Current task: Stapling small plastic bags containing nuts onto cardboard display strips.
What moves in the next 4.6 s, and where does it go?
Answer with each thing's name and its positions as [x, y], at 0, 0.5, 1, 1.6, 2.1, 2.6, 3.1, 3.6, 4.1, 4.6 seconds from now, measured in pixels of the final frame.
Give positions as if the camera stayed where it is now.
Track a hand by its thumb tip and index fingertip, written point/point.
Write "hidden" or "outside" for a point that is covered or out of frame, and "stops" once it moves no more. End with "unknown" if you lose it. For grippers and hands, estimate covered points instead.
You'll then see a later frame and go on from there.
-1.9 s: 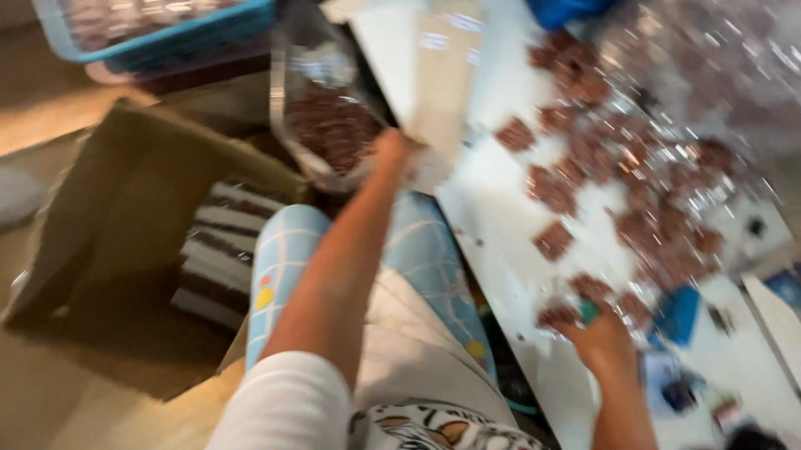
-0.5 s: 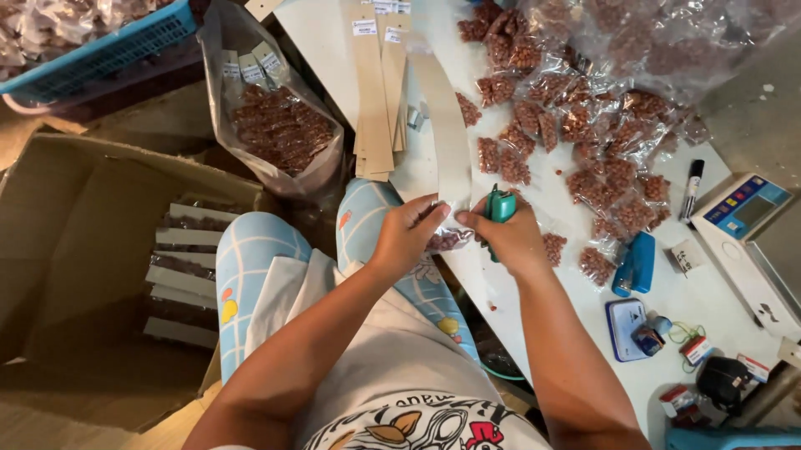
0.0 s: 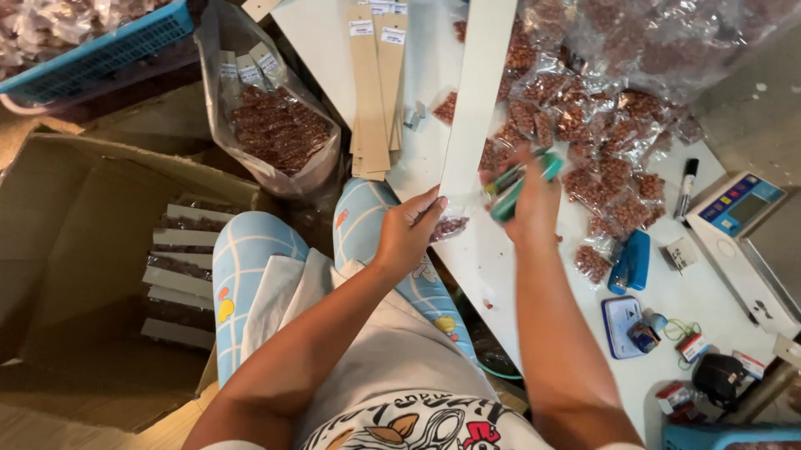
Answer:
green stapler: [523, 185] [489, 198] [547, 233] [504, 195] [511, 173] [551, 208] [507, 215] [536, 180] [510, 187] [567, 230]
labelled cardboard display strip: [477, 100] [579, 118] [464, 127] [462, 121] [538, 93] [470, 110] [483, 117] [505, 95] [604, 118] [439, 122]
small bag of nuts: hidden [549, 242] [513, 222] [445, 224] [467, 210] [442, 221] hidden hidden hidden hidden
small bag of nuts: hidden hidden hidden hidden [552, 247] [532, 251] [447, 232] [465, 212] [476, 223] [438, 222]
small bag of nuts: [592, 262] [592, 262] [592, 262] [592, 262] [592, 262] [592, 262] [592, 262] [592, 262] [592, 262] [537, 251]
left hand: [440, 202]/[440, 188] [460, 211]/[461, 192] [443, 216]/[443, 193] [436, 186]/[449, 189] [455, 195]/[465, 163] [430, 194]/[438, 192] [435, 194]/[443, 192] [449, 193]/[457, 166] [465, 207]/[471, 176] [436, 192]/[430, 181]
right hand: [513, 152]/[503, 170] [508, 166]/[501, 174] [532, 242]/[545, 239] [478, 200]/[478, 199] [552, 114]/[522, 128] [522, 216]/[548, 213] [473, 216]/[479, 219] [538, 136]/[533, 149] [543, 147]/[524, 160] [545, 240]/[551, 237]

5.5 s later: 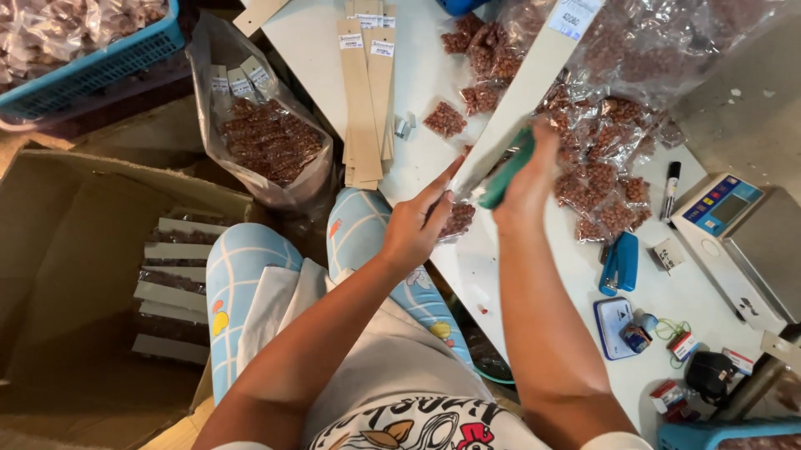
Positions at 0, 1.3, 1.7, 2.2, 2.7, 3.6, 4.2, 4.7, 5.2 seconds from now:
green stapler: [504, 171] [533, 185] [515, 178] [446, 203] [455, 201] [536, 198] [528, 196] [483, 218] [461, 218]
labelled cardboard display strip: [519, 106] [385, 189] [386, 182] [412, 156] [421, 143] [395, 213] [385, 197] [404, 199] [414, 189]
small bag of nuts: hidden hidden [521, 172] [399, 234] [409, 228] [398, 242] [391, 241] hidden hidden
small bag of nuts: hidden hidden hidden hidden hidden [514, 228] [515, 218] [437, 249] [409, 235]
left hand: [447, 199]/[458, 163] [386, 217]/[382, 219] [385, 219]/[375, 216] [384, 199]/[396, 201] [397, 208]/[403, 197] [384, 219]/[390, 212] [380, 212]/[380, 212] [403, 211]/[405, 208] [395, 204]/[408, 208]
right hand: [545, 119]/[517, 137] [521, 190]/[532, 174] [502, 195]/[508, 180] [419, 208]/[426, 207] [427, 199]/[439, 198] [514, 204]/[539, 193] [509, 207]/[534, 193] [454, 233]/[458, 220] [436, 211]/[441, 205]

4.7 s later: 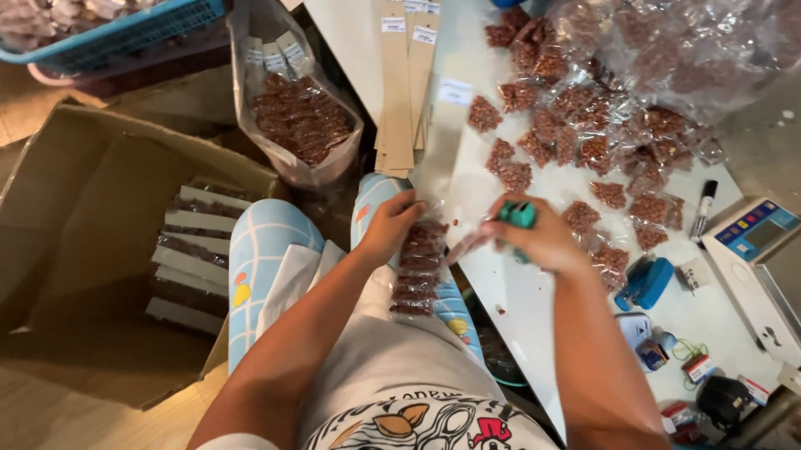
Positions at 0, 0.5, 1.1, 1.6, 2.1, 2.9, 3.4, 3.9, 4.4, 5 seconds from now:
green stapler: [517, 217] [492, 216] [494, 210] [519, 190] [488, 184] [522, 214] [531, 211] [491, 198] [516, 177] [508, 184]
labelled cardboard display strip: [434, 190] [447, 180] [459, 176] [468, 167] [487, 171] [425, 201] [423, 199] [450, 193] [457, 190] [431, 196]
small bag of nuts: [466, 244] [437, 227] [443, 231] [454, 224] [441, 224] [426, 225] [424, 225] hidden hidden hidden
small bag of nuts: hidden hidden hidden hidden [547, 239] [532, 239] [538, 237] [438, 223] [447, 229] [432, 211]
left hand: [432, 202]/[433, 199] [428, 194]/[439, 199] [433, 194]/[450, 213] [439, 210]/[443, 188] [448, 216]/[452, 185] [418, 188]/[419, 193] [417, 194]/[418, 197] [429, 189]/[440, 195] [442, 202]/[446, 178] [428, 184]/[426, 178]
right hand: [485, 229]/[490, 217] [466, 205]/[472, 200] [456, 204]/[468, 202] [522, 154]/[514, 167] [524, 141]/[500, 156] [525, 223]/[531, 207] [531, 219]/[538, 203] [466, 201]/[467, 195] [515, 135]/[510, 150] [512, 170]/[519, 165]

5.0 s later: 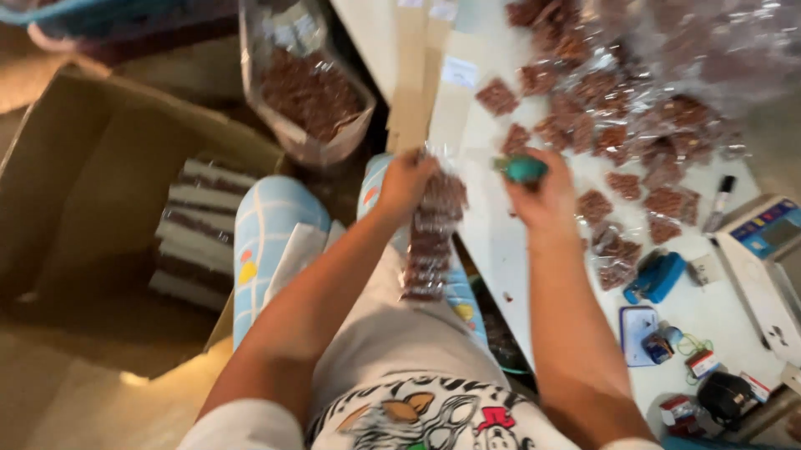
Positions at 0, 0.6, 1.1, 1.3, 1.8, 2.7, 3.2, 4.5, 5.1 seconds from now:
green stapler: [522, 169] [448, 308] [446, 275] [438, 255] [555, 207] [555, 209] [514, 162] [565, 246] [528, 166]
labelled cardboard display strip: [442, 179] [423, 169] [420, 168] [419, 172] [422, 186] [432, 187] [457, 180] [437, 180] [465, 185]
small bag of nuts: [442, 194] [427, 179] [424, 179] [423, 181] [426, 192] [433, 202] hidden hidden hidden
small bag of nuts: hidden [548, 222] [548, 222] [548, 222] [554, 224] [565, 229] [454, 186] [449, 186] hidden
small bag of nuts: hidden hidden hidden hidden hidden hidden hidden [559, 242] [464, 189]
left hand: [439, 166]/[437, 160] [428, 147]/[407, 146] [421, 151]/[408, 148] [422, 151]/[407, 149] [428, 160]/[417, 157] [437, 171]/[427, 164] [446, 153]/[457, 169] [436, 150]/[426, 158] [458, 148]/[465, 148]
right hand: [528, 154]/[534, 149] [447, 319]/[428, 280] [444, 287]/[431, 241] [439, 266]/[422, 210] [528, 217]/[565, 205] [549, 212]/[559, 205] [475, 170]/[490, 168] [548, 250]/[568, 251] [488, 165]/[504, 166]

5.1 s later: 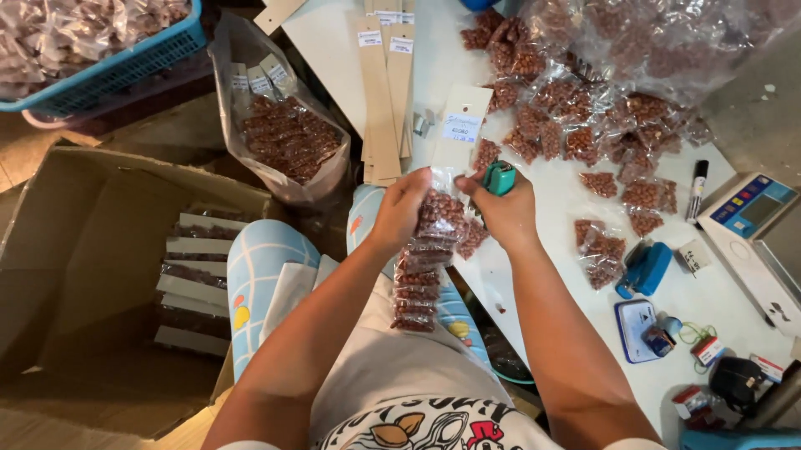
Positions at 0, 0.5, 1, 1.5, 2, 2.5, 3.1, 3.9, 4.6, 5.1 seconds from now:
green stapler: [498, 180] [490, 169] [474, 191] [506, 188] [500, 157] [489, 148] [573, 198] [535, 265] [549, 194] [485, 211]
labelled cardboard display strip: [441, 206] [443, 211] [400, 207] [414, 209] [430, 209] [423, 230] [117, 223] [191, 259] stops
labelled cardboard display strip: [378, 100] [378, 100] [378, 100] [378, 100] [378, 100] hidden hidden [387, 80] [390, 121] [451, 88]
small bag of nuts: [441, 210] [450, 216] [400, 204] hidden hidden hidden hidden hidden hidden hidden
small bag of nuts: [471, 236] [471, 236] [464, 236] [438, 217] [430, 193] [285, 234] outside hidden hidden hidden
small bag of nuts: hidden hidden hidden hidden hidden hidden hidden [569, 234] [540, 224] [439, 233]
left hand: [428, 172]/[436, 171] [440, 190]/[452, 164] [384, 173]/[388, 172] [422, 167]/[418, 152] [426, 162]/[432, 143] [449, 197]/[454, 163] outside [396, 163]/[363, 151] [362, 175]/[362, 171] [438, 206]/[439, 204]
right hand: [460, 184]/[476, 183] [528, 117]/[503, 121] [457, 208]/[482, 186] [473, 203]/[478, 195] [480, 138]/[479, 148] [540, 106]/[510, 121] [540, 174]/[541, 189] [539, 269]/[550, 233] [544, 211]/[551, 193] [456, 218]/[464, 217]

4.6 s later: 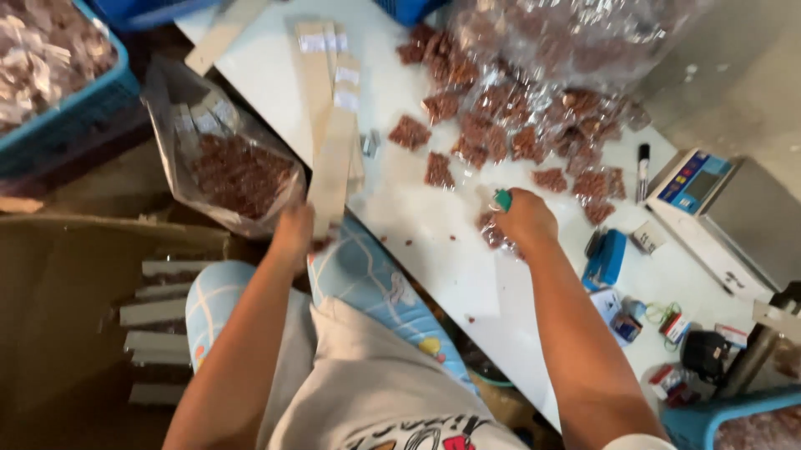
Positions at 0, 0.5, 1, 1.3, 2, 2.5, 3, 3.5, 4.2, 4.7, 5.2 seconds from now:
green stapler: [502, 200] [435, 229] [435, 220] [435, 203] [468, 189] [518, 232] [456, 211] [438, 209] [484, 237] [452, 207] [442, 198]
labelled cardboard display strip: [333, 150] [380, 116] [381, 121] [364, 122] [377, 131] [376, 120] [417, 112] [472, 114] [362, 134] [422, 118] [471, 113]
small bag of nuts: [498, 230] [395, 257] [396, 253] [384, 246] [395, 252] [381, 252] hidden hidden hidden hidden hidden
small bag of nuts: hidden [522, 247] [522, 247] [522, 247] [522, 247] [478, 241] [405, 256] [410, 250] [375, 259] hidden hidden
small bag of nuts: hidden hidden hidden hidden hidden hidden hidden [481, 246] [461, 262] [408, 247] [393, 260]
left hand: [314, 206]/[315, 201] [390, 230]/[392, 226] [381, 228]/[382, 217] [372, 225]/[370, 213] [372, 225]/[373, 217] [369, 227]/[370, 212] [397, 229]/[402, 218] [397, 236]/[405, 201] [369, 236]/[368, 235] [399, 221]/[401, 211] [402, 230]/[408, 191]
right hand: [499, 217]/[504, 198] [408, 240]/[417, 237] [402, 228]/[419, 227] [413, 181]/[418, 195] [456, 186]/[462, 186] [498, 246]/[508, 242] [414, 226]/[433, 217] [467, 146]/[443, 166] [468, 249]/[473, 246] [418, 220]/[432, 216] [476, 134]/[443, 150]

